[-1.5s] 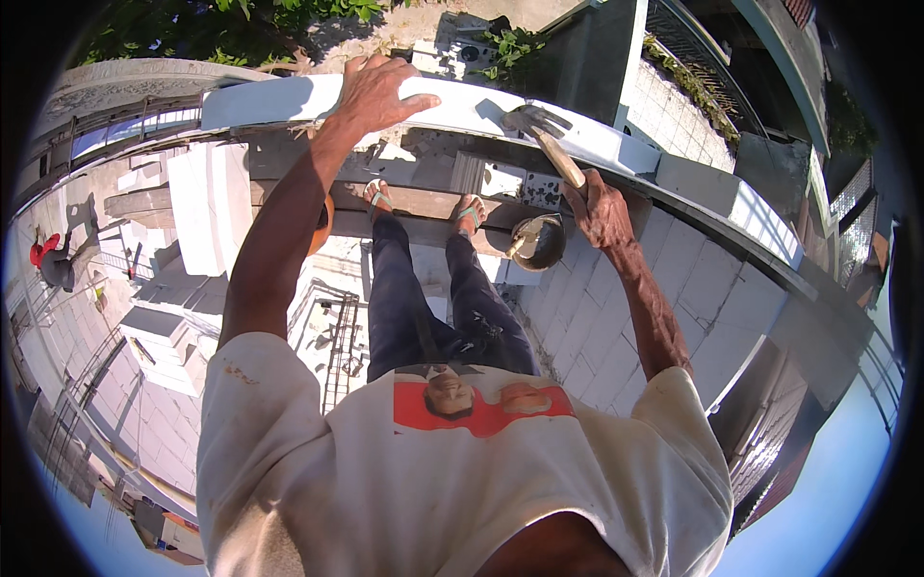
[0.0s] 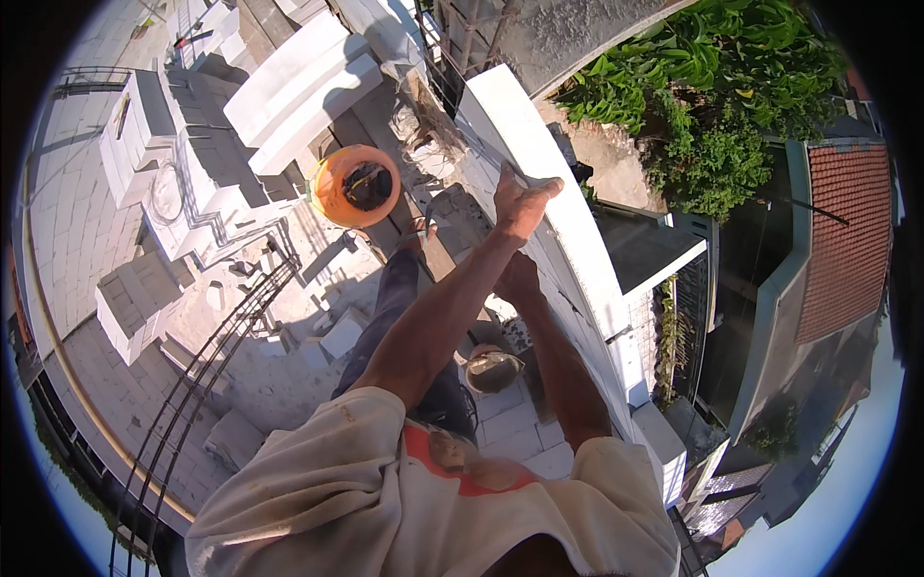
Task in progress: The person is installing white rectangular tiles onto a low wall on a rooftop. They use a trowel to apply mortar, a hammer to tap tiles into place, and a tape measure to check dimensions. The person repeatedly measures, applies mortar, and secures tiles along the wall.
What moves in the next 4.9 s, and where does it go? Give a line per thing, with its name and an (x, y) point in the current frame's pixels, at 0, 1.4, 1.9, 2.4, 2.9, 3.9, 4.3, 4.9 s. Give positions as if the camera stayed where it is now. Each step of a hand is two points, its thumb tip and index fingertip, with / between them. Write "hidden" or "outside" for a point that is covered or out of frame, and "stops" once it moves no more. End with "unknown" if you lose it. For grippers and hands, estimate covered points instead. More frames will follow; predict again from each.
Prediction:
claw hammer with wooden handle: hidden (604, 244) (563, 183) (596, 281) (539, 466) (674, 513) (655, 511) hidden
left hand: (566, 177)/(520, 159) (525, 166)/(520, 157) (548, 177)/(538, 159) (530, 164)/(529, 161) (471, 217)/(459, 204) (413, 296)/(404, 285) (416, 324)/(405, 327) (391, 277)/(384, 271)
right hand: (487, 256)/(494, 241) (588, 264)/(574, 284) (567, 204)/(558, 226) (556, 293)/(550, 295) (509, 450)/(500, 444) (672, 470)/(662, 469) (669, 492)/(649, 474) (491, 398)/(499, 391)

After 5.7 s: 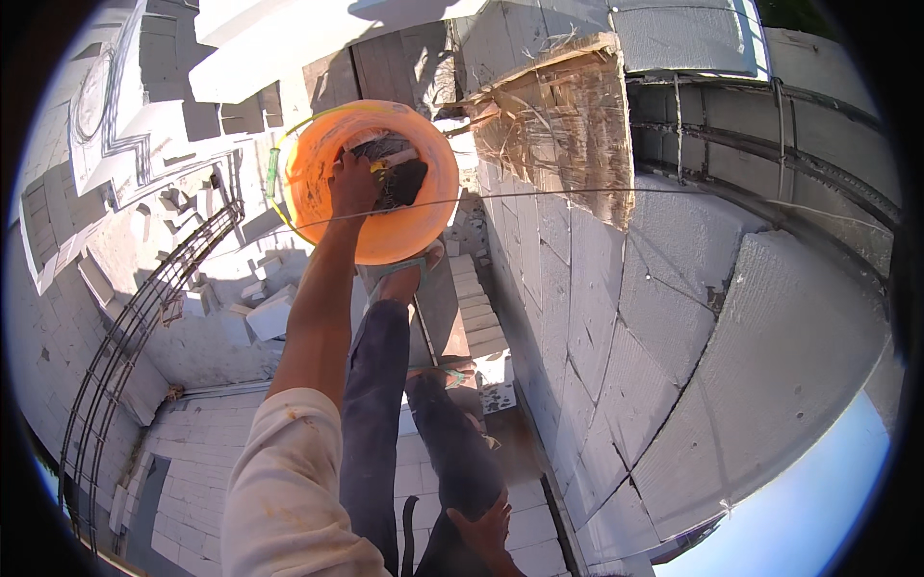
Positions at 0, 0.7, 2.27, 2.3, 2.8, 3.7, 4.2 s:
yellow and black tape measure: (375, 169) (439, 445) (573, 574) (576, 574) (591, 576) (605, 559) (604, 552)
left hand: (374, 182)/(363, 161) (449, 476)/(415, 448) (743, 431)/(728, 405) (736, 433)/(723, 410) (721, 435)/(705, 415) (438, 483)/(431, 464) (447, 503)/(437, 492)
right hand: (449, 513)/(507, 491) (468, 543)/(531, 520) (560, 576)/(587, 571) (565, 574)/(592, 570) outside/(605, 571) (596, 563)/(607, 557) (592, 556)/(605, 550)

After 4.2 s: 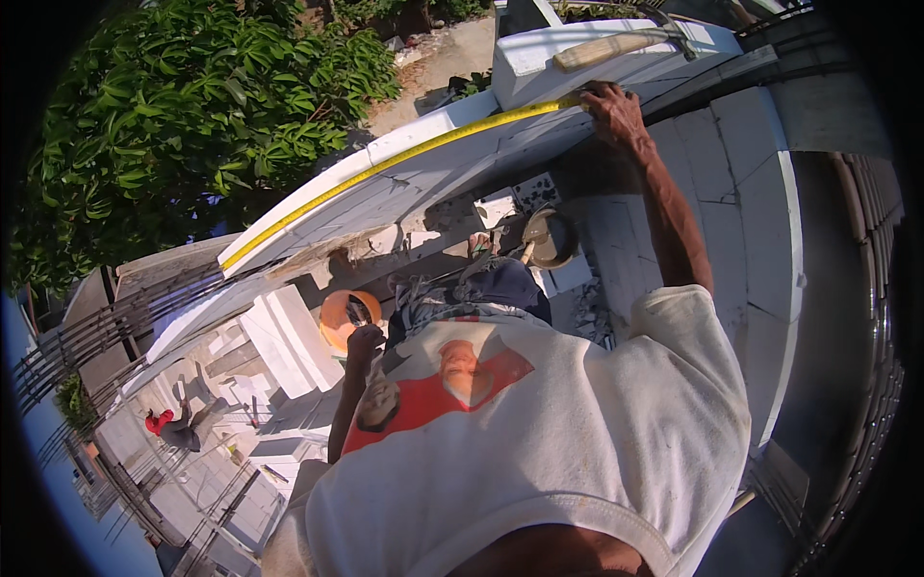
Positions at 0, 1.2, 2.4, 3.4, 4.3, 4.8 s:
yellow and black tape measure: (586, 97) (585, 96) (587, 104) (602, 123) (541, 292) (458, 324)
left hand: (377, 329)/(380, 330) (388, 333)/(391, 335) (389, 334)/(388, 326) (313, 217)/(327, 219) (321, 253)/(339, 242) (414, 318)/(411, 309)
right hand: (596, 112)/(581, 96) (598, 108)/(580, 93) (604, 119)/(584, 100) (610, 136)/(593, 114) (544, 312)/(539, 276) (452, 336)/(457, 318)

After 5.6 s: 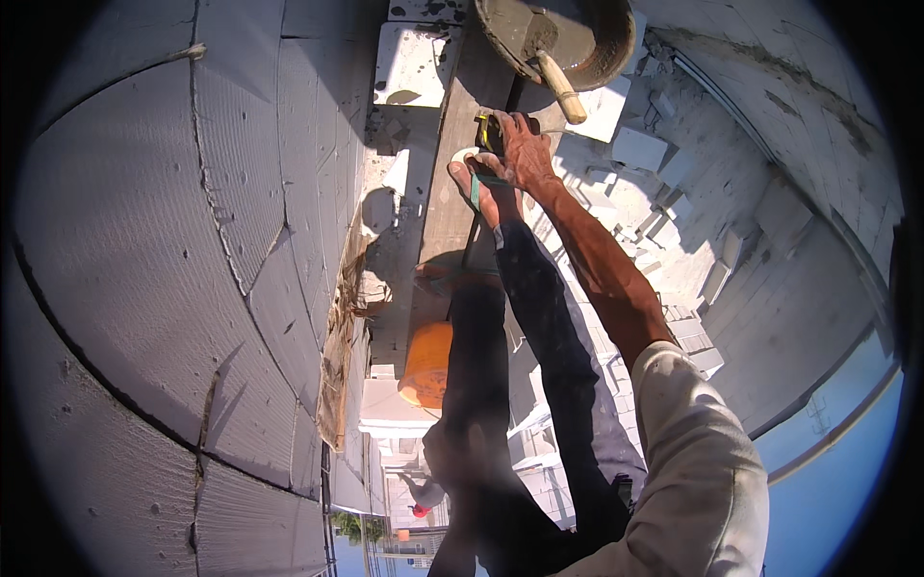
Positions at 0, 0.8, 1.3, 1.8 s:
mortar trowel with wooden handle: (546, 61) (557, 42) (541, 51) (450, 87)
left hand: (476, 431)/(447, 422) (476, 421)/(448, 412) (469, 420)/(446, 413) (475, 410)/(450, 405)
right hand: (483, 156)/(502, 113) (607, 54)/(608, 54) (556, 79)/(570, 82) (527, 264)/(529, 242)

